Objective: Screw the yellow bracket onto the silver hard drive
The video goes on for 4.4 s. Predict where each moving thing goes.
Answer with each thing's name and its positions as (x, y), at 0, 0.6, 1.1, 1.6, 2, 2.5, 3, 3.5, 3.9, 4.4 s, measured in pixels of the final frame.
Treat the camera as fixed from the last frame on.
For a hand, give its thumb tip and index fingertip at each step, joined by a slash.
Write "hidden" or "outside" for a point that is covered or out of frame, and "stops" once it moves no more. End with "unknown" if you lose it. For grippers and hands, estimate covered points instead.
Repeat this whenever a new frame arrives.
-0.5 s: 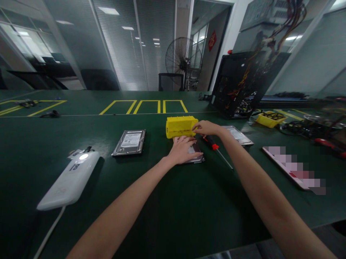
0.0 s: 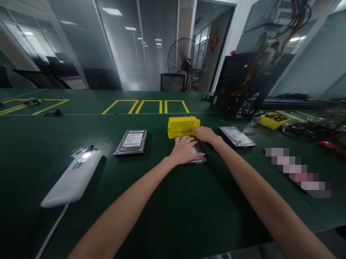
small screw: hidden hidden hidden hidden (207, 148) (204, 159) stops
left hand: (205, 154)/(199, 142) (206, 154)/(199, 142) (205, 154)/(199, 142) (205, 154)/(200, 142) (206, 155)/(200, 142) (205, 156)/(200, 142) (201, 150)/(200, 142) (197, 142)/(201, 140) (187, 122)/(194, 130) (172, 111)/(187, 119)
right hand: (194, 131)/(191, 130) (195, 132)/(192, 131) (195, 133)/(194, 133) (198, 131)/(195, 130) (210, 148)/(208, 147) (209, 161)/(206, 159) stops

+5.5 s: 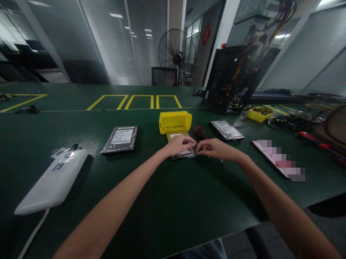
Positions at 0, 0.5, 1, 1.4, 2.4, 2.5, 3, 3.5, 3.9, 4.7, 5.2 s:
left hand: (194, 145)/(197, 145) (195, 145)/(196, 147) (195, 145)/(197, 146) (195, 145)/(196, 146) (194, 149)/(196, 150) (194, 149)/(196, 150) (194, 148)/(196, 150) (195, 149)/(196, 150) (196, 149)/(196, 150) (197, 159)/(194, 151) (198, 157)/(195, 152)

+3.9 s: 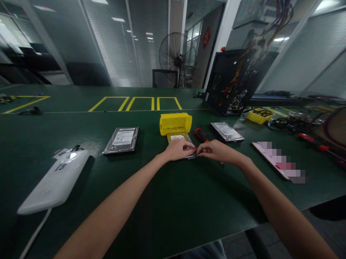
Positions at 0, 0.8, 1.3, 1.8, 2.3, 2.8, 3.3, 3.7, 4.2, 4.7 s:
left hand: (195, 151)/(196, 151) (197, 160)/(194, 153) (198, 159)/(195, 153) stops

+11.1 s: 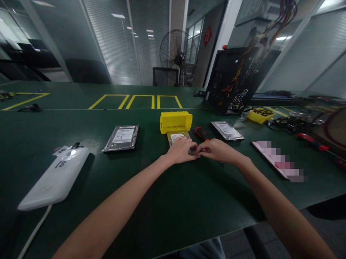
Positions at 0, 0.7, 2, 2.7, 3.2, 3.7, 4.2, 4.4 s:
red and black screwdriver: (205, 137) (205, 137) (208, 138) (221, 118) (210, 122) (210, 123) (209, 124) (210, 126)
right hand: (200, 154)/(196, 155) (200, 153)/(197, 154) (201, 138)/(209, 134) (217, 119)/(218, 115) (207, 122)/(208, 112) (206, 124)/(207, 112) (204, 126)/(207, 116) (203, 128)/(209, 119)

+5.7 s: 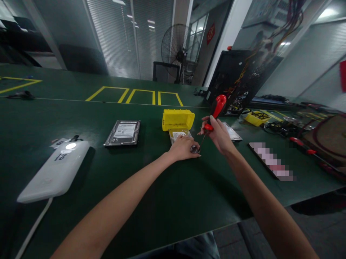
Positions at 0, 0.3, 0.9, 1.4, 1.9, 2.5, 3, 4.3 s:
red and black screwdriver: (210, 124) (210, 126) (213, 128) (213, 127) (213, 127) (218, 129) (216, 129) (221, 131)
right hand: (211, 118)/(204, 121) (204, 122)/(207, 121) (212, 122)/(208, 120) (207, 126)/(211, 121) (209, 126)/(210, 116) (218, 122)/(221, 118) (219, 123)/(215, 117) (217, 123)/(222, 123)

